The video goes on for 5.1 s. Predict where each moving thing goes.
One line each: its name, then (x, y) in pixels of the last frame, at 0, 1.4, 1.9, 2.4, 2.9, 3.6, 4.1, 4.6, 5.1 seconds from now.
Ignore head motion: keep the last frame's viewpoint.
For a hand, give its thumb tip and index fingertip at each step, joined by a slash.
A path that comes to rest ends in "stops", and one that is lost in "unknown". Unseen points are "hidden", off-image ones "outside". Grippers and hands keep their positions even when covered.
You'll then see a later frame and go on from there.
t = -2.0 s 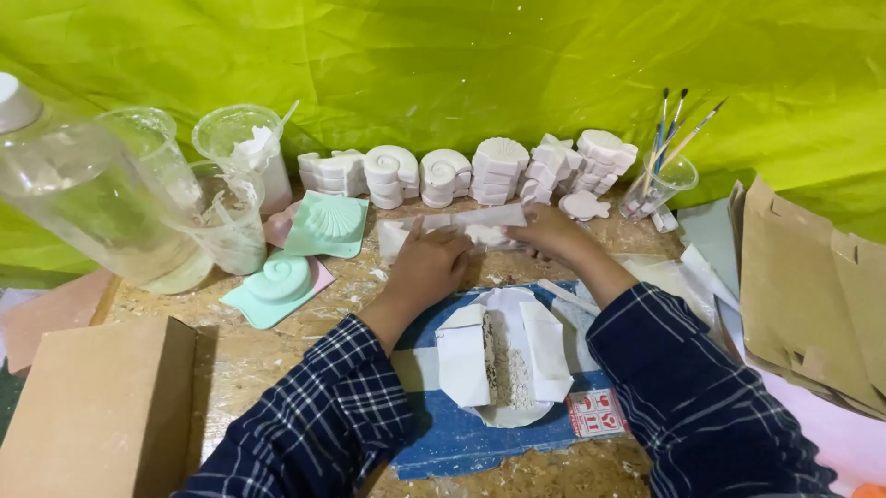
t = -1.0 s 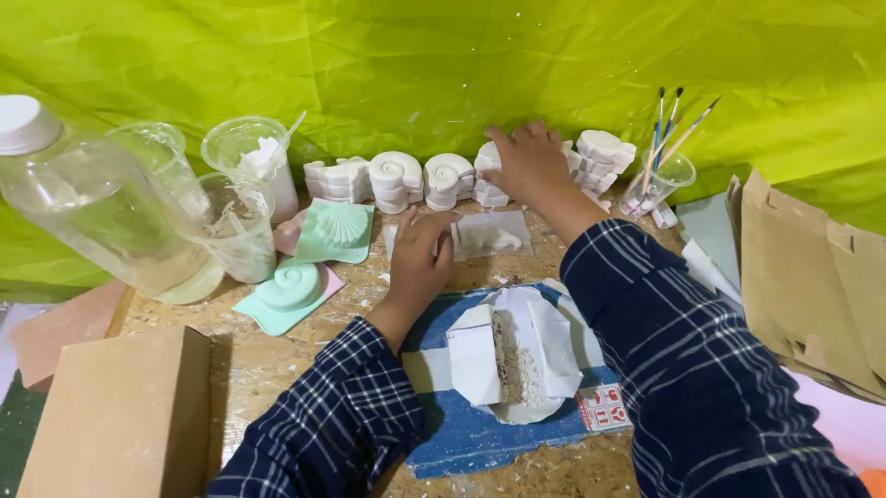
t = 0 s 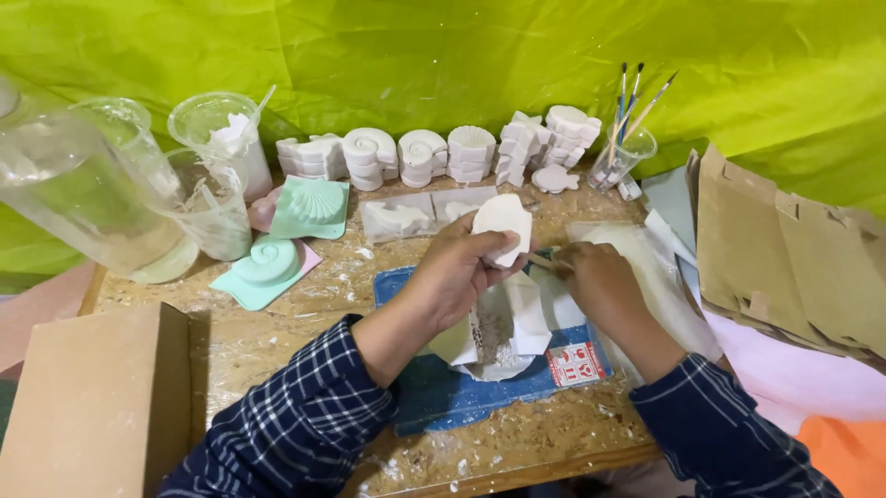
white plaster scallop shell: (503, 228) (520, 176) (522, 180) (513, 172) (510, 194) (488, 264) (496, 277) (494, 280) (488, 267)
flat wooden stick: (550, 264) (598, 159) (605, 175) (595, 164) (602, 182) (536, 264) (545, 252) (551, 240) (540, 258)
left hand: (514, 231)/(508, 215) (520, 207)/(515, 126) (520, 220)/(517, 129) (503, 196)/(509, 131) (507, 208)/(504, 151) (485, 276)/(473, 229) (493, 289)/(485, 232) (490, 296)/(486, 240) (482, 285)/(473, 225)
right hand: (572, 278)/(560, 261) (566, 219)/(563, 208) (565, 226)/(563, 227) (557, 214)/(553, 200) (559, 220)/(555, 204) (523, 295)/(516, 287) (539, 282)/(533, 278) (548, 271)/(538, 264) (537, 290)/(531, 279)

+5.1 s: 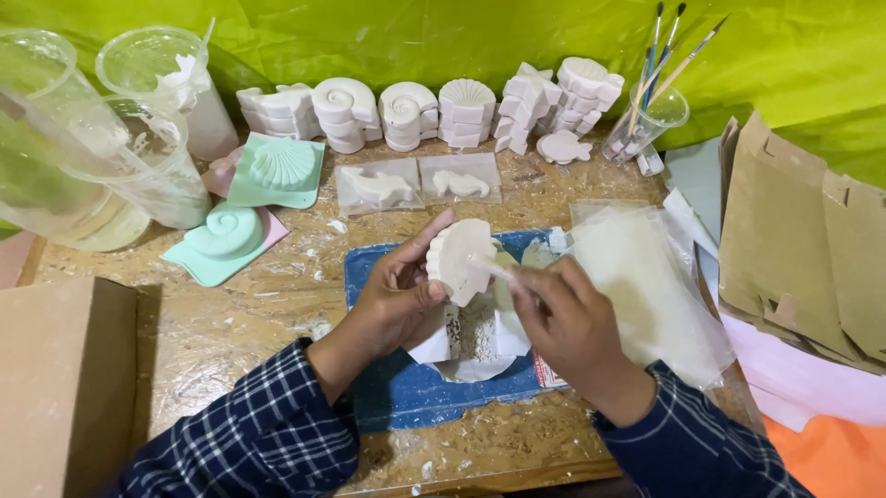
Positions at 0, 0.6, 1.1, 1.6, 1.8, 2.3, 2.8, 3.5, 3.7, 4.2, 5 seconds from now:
flat wooden stick: (498, 273) (501, 269) (510, 263) (497, 276) (483, 290) (505, 260) (510, 245) (498, 259) (507, 250) (499, 265) (502, 260)
left hand: (449, 284)/(447, 209) (440, 274)/(435, 204) (439, 278)/(442, 208) (433, 274)/(448, 208) (427, 272)/(446, 211) (429, 265)/(451, 205) (441, 286)/(459, 224) (444, 281)/(455, 219) (443, 284)/(454, 223) (457, 287)/(466, 223) (451, 283)/(459, 219)
right hand: (518, 288)/(512, 275) (518, 284)/(514, 273) (523, 276)/(517, 267) (512, 290)/(506, 280) (504, 303)/(496, 295) (515, 277)/(507, 265) (524, 261)/(520, 253) (516, 283)/(506, 274) (527, 266)/(516, 259) (516, 282)/(506, 279) (518, 276)/(508, 271)

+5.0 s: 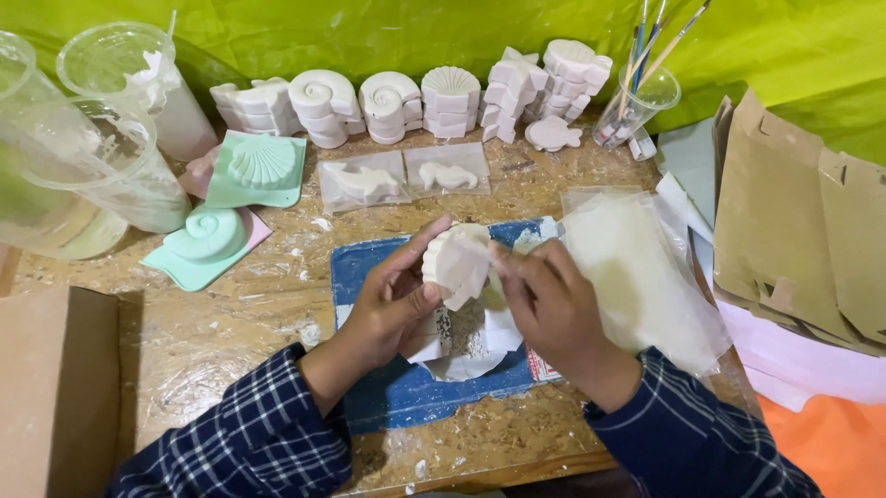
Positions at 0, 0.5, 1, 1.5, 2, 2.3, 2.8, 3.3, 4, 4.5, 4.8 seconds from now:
white plaster scallop shell: (457, 263) (453, 260) (446, 251) (439, 245) (435, 242) (437, 243) (438, 246) (441, 247) (441, 256) (444, 258) (447, 263)
flat wooden stick: (489, 255) (475, 273) (462, 294) (465, 288) (480, 272) (468, 283) (481, 272) (488, 261) (492, 256) (480, 274) (489, 258)
left hand: (435, 281)/(442, 213) (432, 282)/(435, 211) (423, 271)/(422, 207) (418, 267)/(418, 200) (413, 259)/(413, 198) (410, 262)/(413, 202) (413, 262)/(420, 202) (409, 264)/(419, 206) (407, 268)/(426, 207) stops
right hand: (506, 271)/(495, 266) (498, 288)/(485, 281) (490, 308)/(474, 297) (491, 305)/(477, 292) (498, 289)/(485, 275) (492, 299)/(481, 289) (501, 287)/(491, 279) (505, 277)/(496, 266) (512, 273)/(499, 264) (502, 289)/(489, 278) (514, 277)/(501, 267)

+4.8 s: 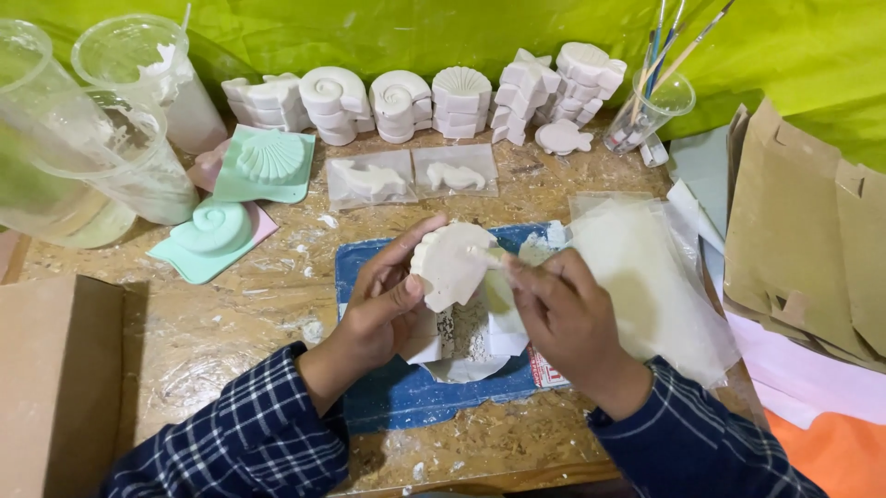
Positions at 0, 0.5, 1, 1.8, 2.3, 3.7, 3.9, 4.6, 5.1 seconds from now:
white plaster scallop shell: (453, 264) (451, 260) (457, 261) (451, 253) (456, 261) (466, 279) stops
flat wooden stick: (496, 261) (513, 249) (474, 286) (466, 299) (492, 264) (488, 278) (498, 261) (479, 284) (475, 290)
left hand: (411, 273)/(434, 211) (415, 275)/(437, 211) (425, 277)/(437, 214) (417, 272)/(426, 211) (424, 278)/(435, 215) (446, 299)/(456, 231) stops
right hand: (520, 281)/(507, 270) (533, 267)/(524, 249) (500, 305)/(487, 289) (498, 314)/(484, 305) (512, 284)/(504, 270) (508, 294)/(496, 281) (520, 278)/(510, 267) (504, 298)/(492, 287) (502, 305)/(486, 293)

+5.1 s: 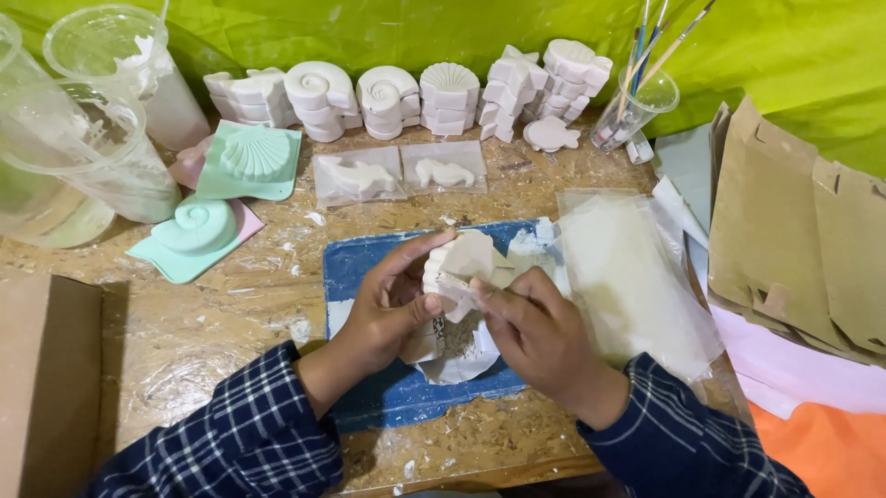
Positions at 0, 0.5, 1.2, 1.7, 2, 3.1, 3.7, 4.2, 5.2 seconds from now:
white plaster scallop shell: (458, 273) (456, 270) (453, 266) (447, 258) (442, 255) (439, 251) (436, 248) (433, 248) (427, 238)
flat wooden stick: (467, 288) (472, 282) (484, 262) (458, 296) (456, 296) (464, 284) (483, 261) (485, 254) (478, 263)
left hand: (438, 293)/(447, 228) (435, 291)/(444, 226) (426, 284)/(436, 220) (415, 275)/(424, 213) (410, 272)/(419, 209) (404, 269)/(413, 203) (404, 265)/(414, 202) (406, 267)/(413, 203) (400, 256)/(408, 196)
right hand: (493, 303)/(477, 291) (494, 302)/(481, 287) (509, 278)/(497, 264) (487, 309)/(473, 301) (481, 307)/(476, 304) (488, 300)/(475, 286) (501, 281)/(491, 267) (507, 274)/(495, 260) (493, 280)/(484, 267)

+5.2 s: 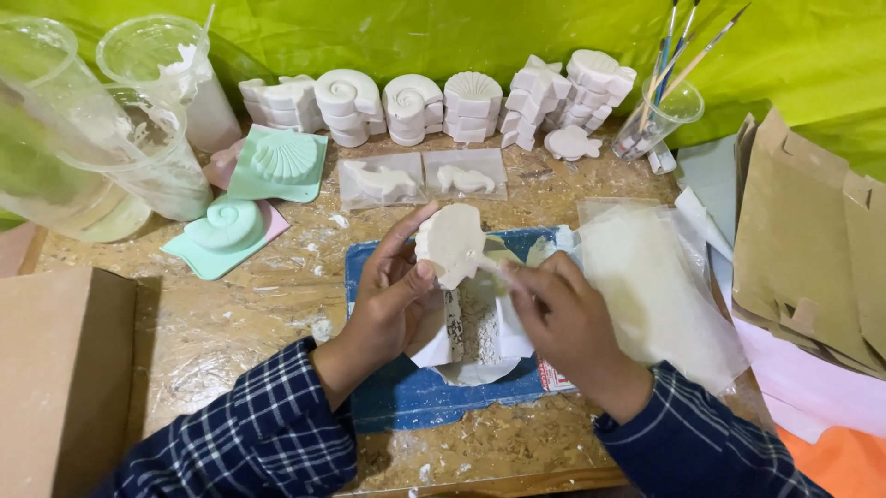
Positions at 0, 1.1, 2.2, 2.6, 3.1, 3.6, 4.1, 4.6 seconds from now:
flat wooden stick: (498, 270) (496, 278) (505, 271) (499, 270) (505, 260) (500, 272) (473, 302) (505, 261)
left hand: (423, 260)/(431, 202) (437, 275)/(440, 217) (422, 266)/(436, 211) (421, 271)/(435, 216) (420, 268)/(433, 211) (419, 266)/(429, 210) (407, 255)/(416, 203) (413, 261)/(426, 211)
right hand: (513, 287)/(505, 274) (506, 298)/(497, 268) (509, 284)/(504, 272) (506, 291)/(500, 281) (521, 276)/(514, 259) (510, 288)/(504, 276) (497, 314)/(485, 298) (519, 280)/(519, 270)

